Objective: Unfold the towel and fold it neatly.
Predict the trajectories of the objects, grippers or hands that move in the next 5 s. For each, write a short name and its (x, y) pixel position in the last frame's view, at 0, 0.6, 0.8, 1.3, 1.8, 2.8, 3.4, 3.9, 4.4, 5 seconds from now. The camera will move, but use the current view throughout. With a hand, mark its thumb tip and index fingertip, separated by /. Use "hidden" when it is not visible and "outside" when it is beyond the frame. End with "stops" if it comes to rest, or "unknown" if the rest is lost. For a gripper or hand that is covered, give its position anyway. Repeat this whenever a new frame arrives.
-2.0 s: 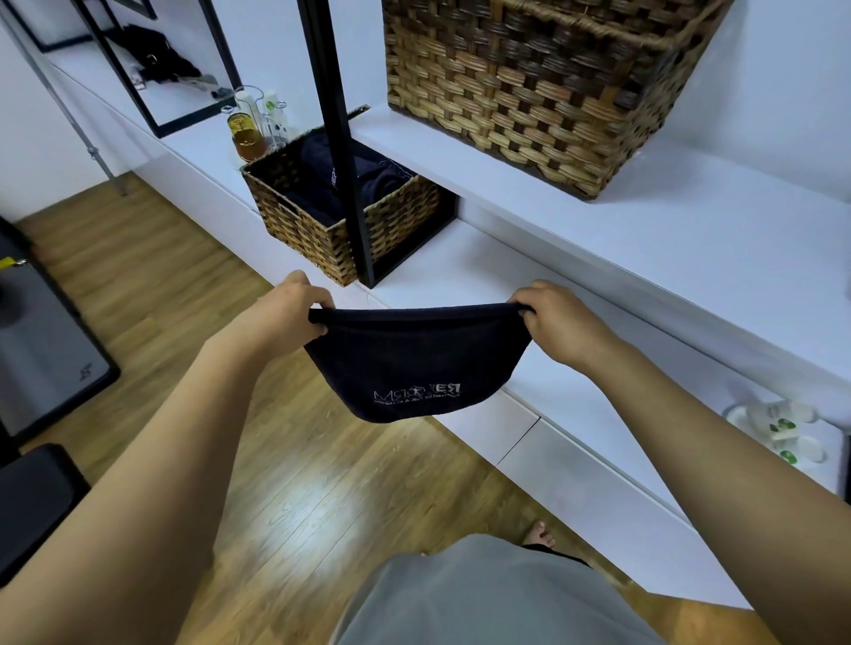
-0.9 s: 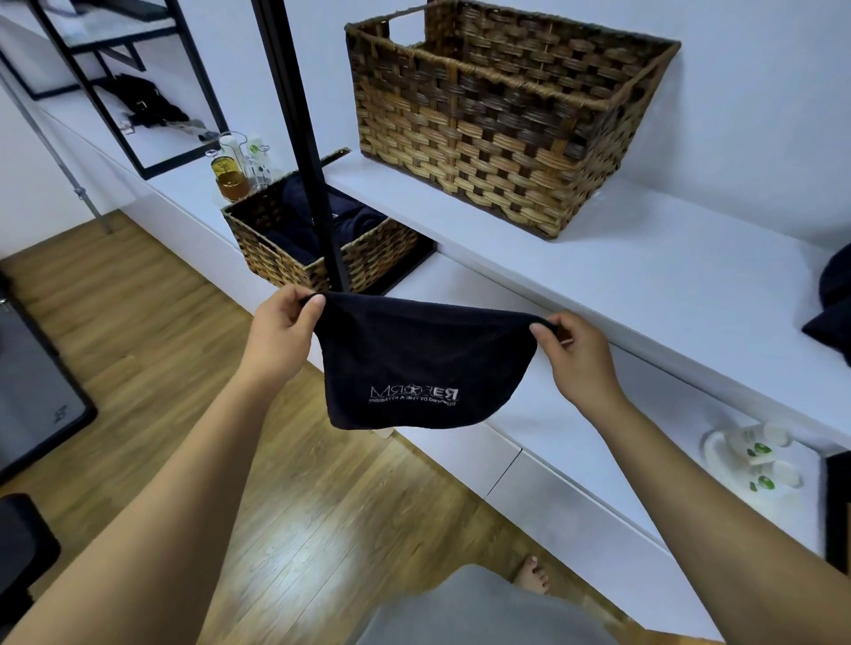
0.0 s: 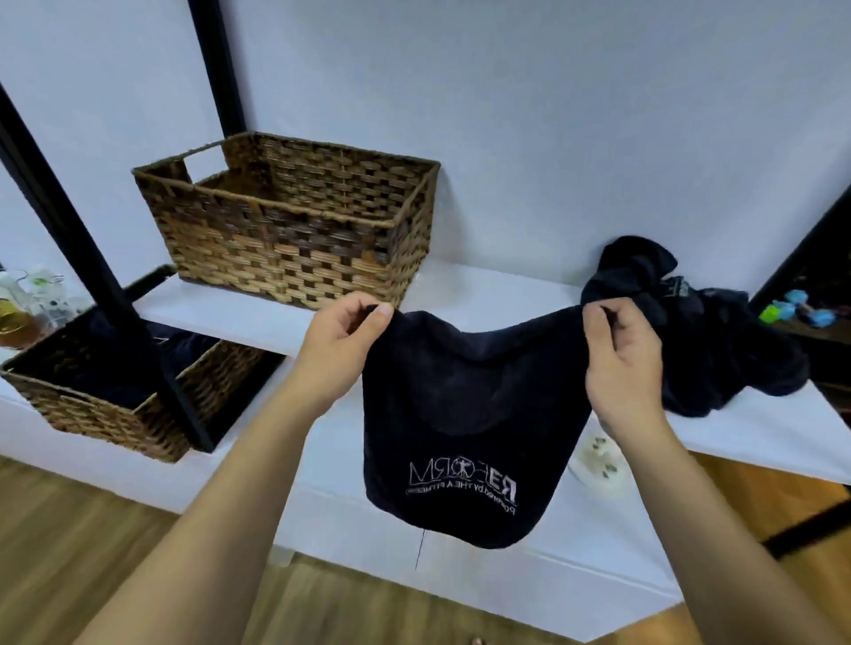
navy towel with white logo: (472, 423) (552, 366) (551, 363) (552, 374) (549, 369) (416, 322) (417, 380) (453, 343) (473, 355) (532, 262)
left hand: (386, 308)/(395, 324) (468, 255)/(474, 267) (465, 264)/(471, 274) (528, 262)/(532, 271) (528, 277)/(535, 273) (411, 228)/(430, 225) (355, 246)/(372, 247) (389, 250)/(402, 250) (416, 256)/(426, 261) (491, 79)/(494, 76)
right hand: (584, 308)/(573, 321) (648, 238)/(638, 250) (629, 258)/(625, 264) (550, 263)/(550, 274) (543, 283)/(532, 272) (488, 286)/(494, 282) (483, 284)/(511, 303) (523, 288)/(548, 292) (550, 292)/(554, 295) (654, 102)/(661, 99)

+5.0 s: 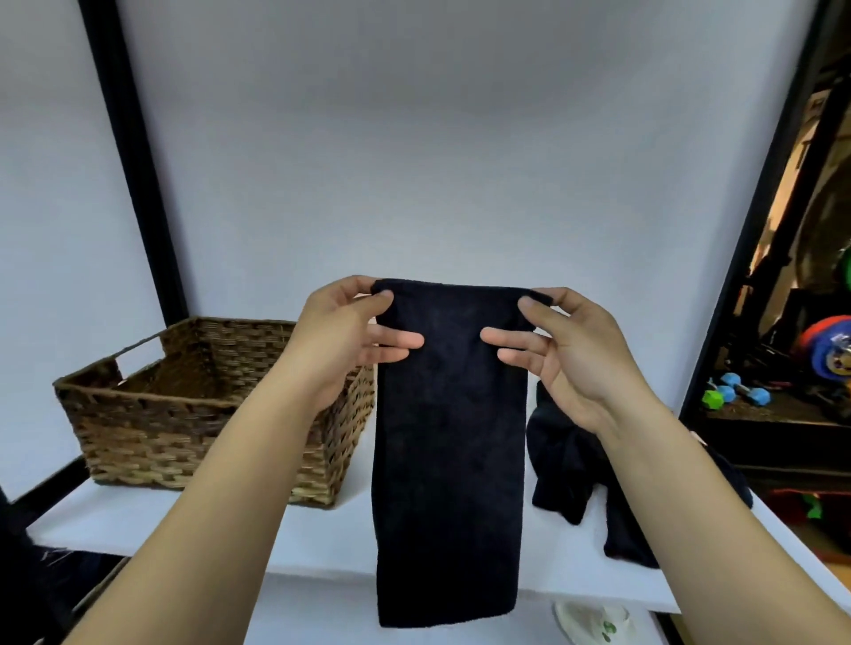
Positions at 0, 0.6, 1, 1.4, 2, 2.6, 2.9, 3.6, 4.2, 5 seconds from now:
navy towel with white logo: (449, 450) (463, 314) (458, 475) (460, 500) (461, 499) stops
left hand: (388, 297)/(390, 295) (422, 268)/(429, 265) (401, 544)/(420, 532) (456, 616)/(445, 550) (407, 590)/(421, 558) (419, 540)/(402, 542) (472, 600)/(480, 564) (450, 579)/(462, 549) (414, 544)/(423, 556) (453, 567)/(455, 537)
right hand: (523, 304)/(528, 301) (517, 268)/(518, 264) (518, 548)/(509, 536) (510, 589)/(496, 563) (522, 608)/(515, 565) (505, 550)/(524, 555) (502, 548)/(516, 540) (479, 584)/(483, 547) (496, 539)/(510, 569) (495, 573)/(493, 543)

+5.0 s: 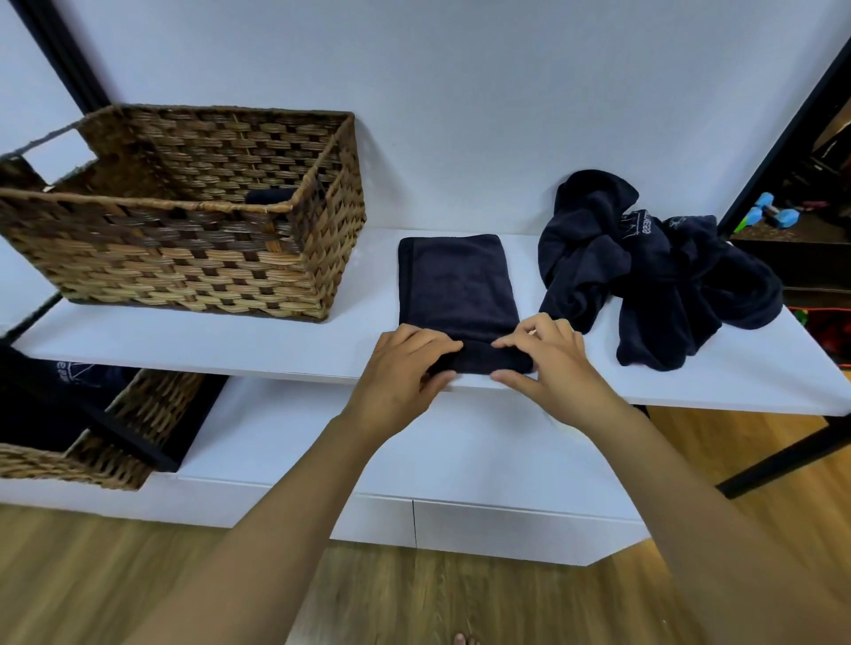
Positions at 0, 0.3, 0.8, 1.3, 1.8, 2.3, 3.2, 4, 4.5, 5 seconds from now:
navy towel with white logo: (459, 303) (462, 306) (462, 300) (454, 307) (461, 296) (460, 291) (459, 299) (470, 306) (472, 303) (479, 302)
left hand: (452, 370)/(455, 344) (453, 343)/(444, 345) (450, 318)/(449, 321) (452, 354)/(438, 345) (457, 292)/(448, 305) (460, 326)/(444, 311) (448, 298)/(434, 310) (446, 281)/(435, 297) (445, 282)/(434, 307) (479, 308)/(455, 300)
right hand: (494, 375)/(494, 349) (492, 338)/(504, 360) (480, 348)/(491, 331) (490, 344)/(487, 333) (482, 307)/(494, 325) (482, 281)/(495, 306) (490, 278)/(499, 307) (488, 290)/(496, 309) (490, 284)/(498, 298) (502, 274)/(513, 299)

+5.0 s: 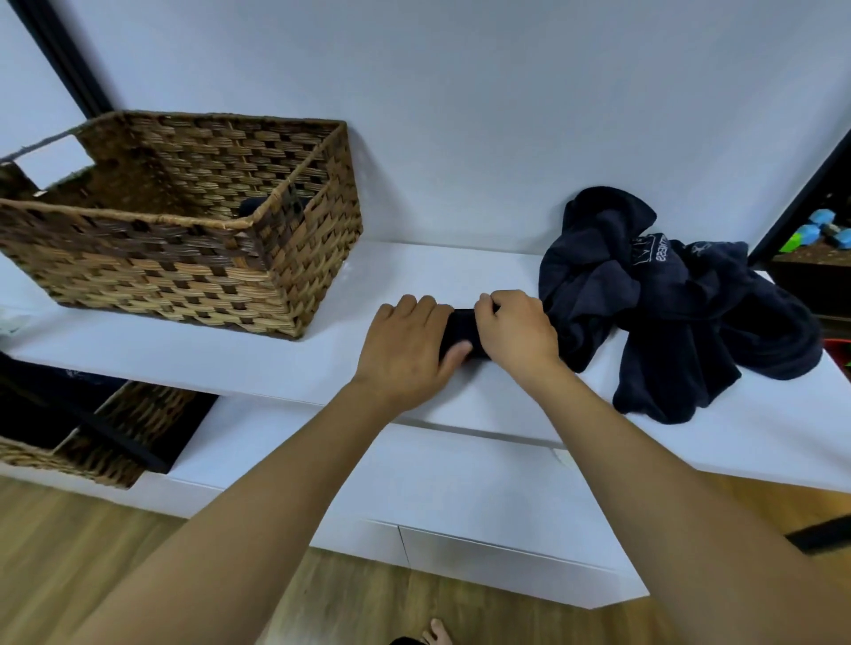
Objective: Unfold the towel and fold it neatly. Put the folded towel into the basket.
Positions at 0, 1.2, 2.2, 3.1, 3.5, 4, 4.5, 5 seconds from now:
navy towel with white logo: (460, 331) outside (184, 189) (199, 207) stops
left hand: (461, 337)/(439, 325) outside (155, 198)/(170, 163) (175, 212)/(201, 189) (176, 150)/(181, 137) (311, 80)/(314, 0) (585, 229)/(588, 194) (673, 284)/(668, 242)
right hand: (492, 300)/(502, 328) outside (198, 211)/(220, 178) (227, 225)/(231, 189) (209, 174)/(226, 146) (324, 79)/(341, 2) (663, 223)/(693, 202) (728, 289)/(736, 287)

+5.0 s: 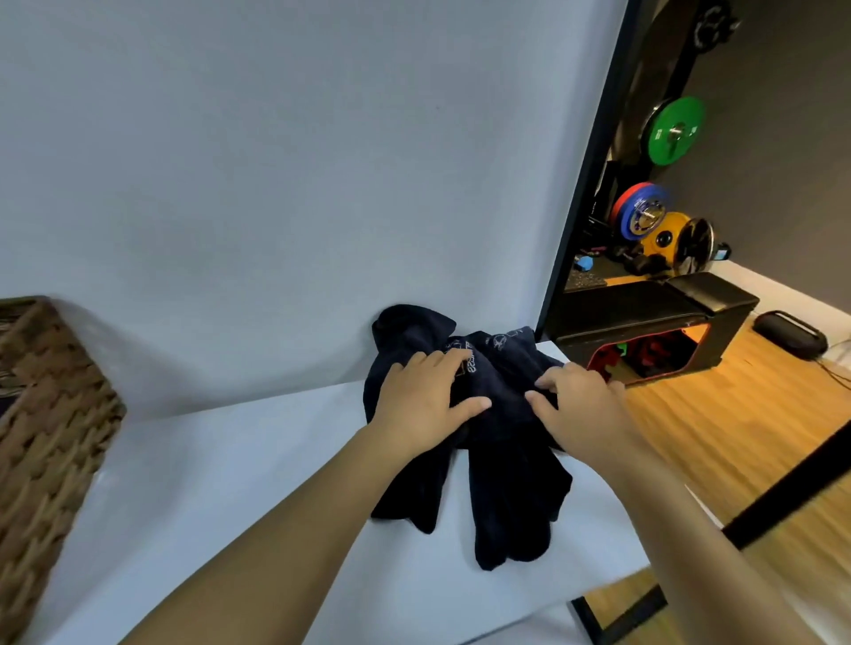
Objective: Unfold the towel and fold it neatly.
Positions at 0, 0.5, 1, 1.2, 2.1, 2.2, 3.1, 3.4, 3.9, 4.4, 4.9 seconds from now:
navy towel with white logo: (508, 446) (508, 448) (489, 394) (475, 323) (295, 301) (300, 312) (311, 338) (284, 377) (301, 477) (187, 606) outside
left hand: (487, 399)/(470, 353) (491, 374)/(488, 380) (457, 235)/(463, 250) (389, 116)/(397, 133) outside outside (235, 329)/(239, 339) (149, 288)/(154, 291) (141, 498)/(131, 527) outside outside
right hand: (531, 387)/(535, 380) (527, 371)/(529, 371) (506, 283)/(500, 299) (518, 196)/(504, 227) (453, 71)/(442, 118) (451, 81)/(435, 120) (407, 207)/(405, 238) (388, 236)/(401, 259) (324, 426)/(323, 409) (214, 610)/(286, 588) (277, 574)/(294, 561)

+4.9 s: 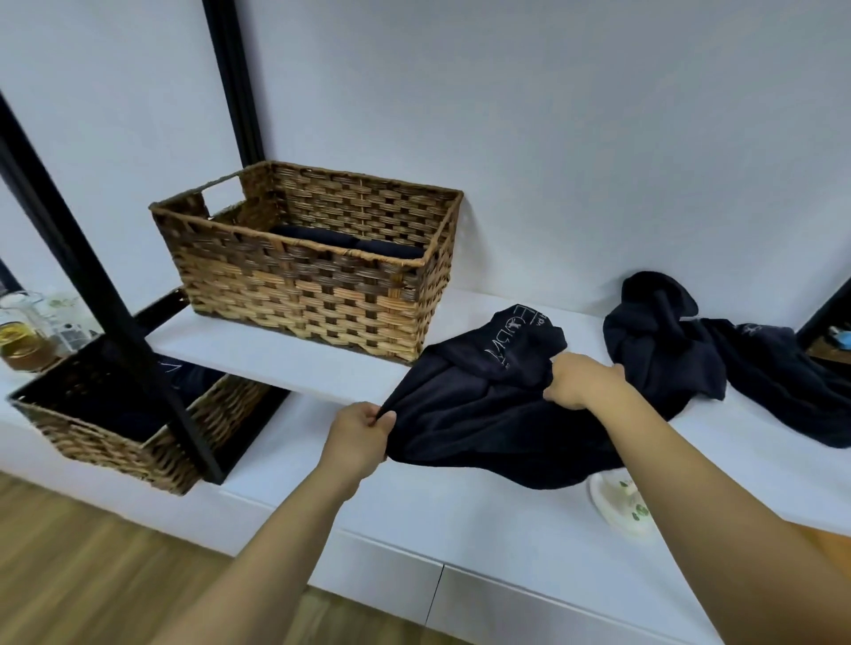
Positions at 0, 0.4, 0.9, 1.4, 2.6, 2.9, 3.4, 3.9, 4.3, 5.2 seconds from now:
navy towel with white logo: (489, 406) (413, 448) (247, 640) (253, 642) (303, 611) (343, 624) outside outside (460, 611) outside
left hand: (385, 410)/(384, 427) (269, 427)/(289, 429) (74, 587)/(99, 620) (78, 626)/(92, 610) (95, 607)/(131, 573) (146, 627)/(195, 586) outside (486, 593)/(458, 574) (441, 484)/(448, 488) (424, 553)/(389, 512)
right hand: (550, 389)/(558, 389) (450, 391)/(447, 401) (339, 531)/(343, 545) (367, 521)/(355, 523) (431, 506)/(419, 498) (471, 508)/(457, 502) (519, 543)/(490, 536) (455, 560)/(469, 558) (484, 586)/(480, 577) (418, 499)/(417, 502)

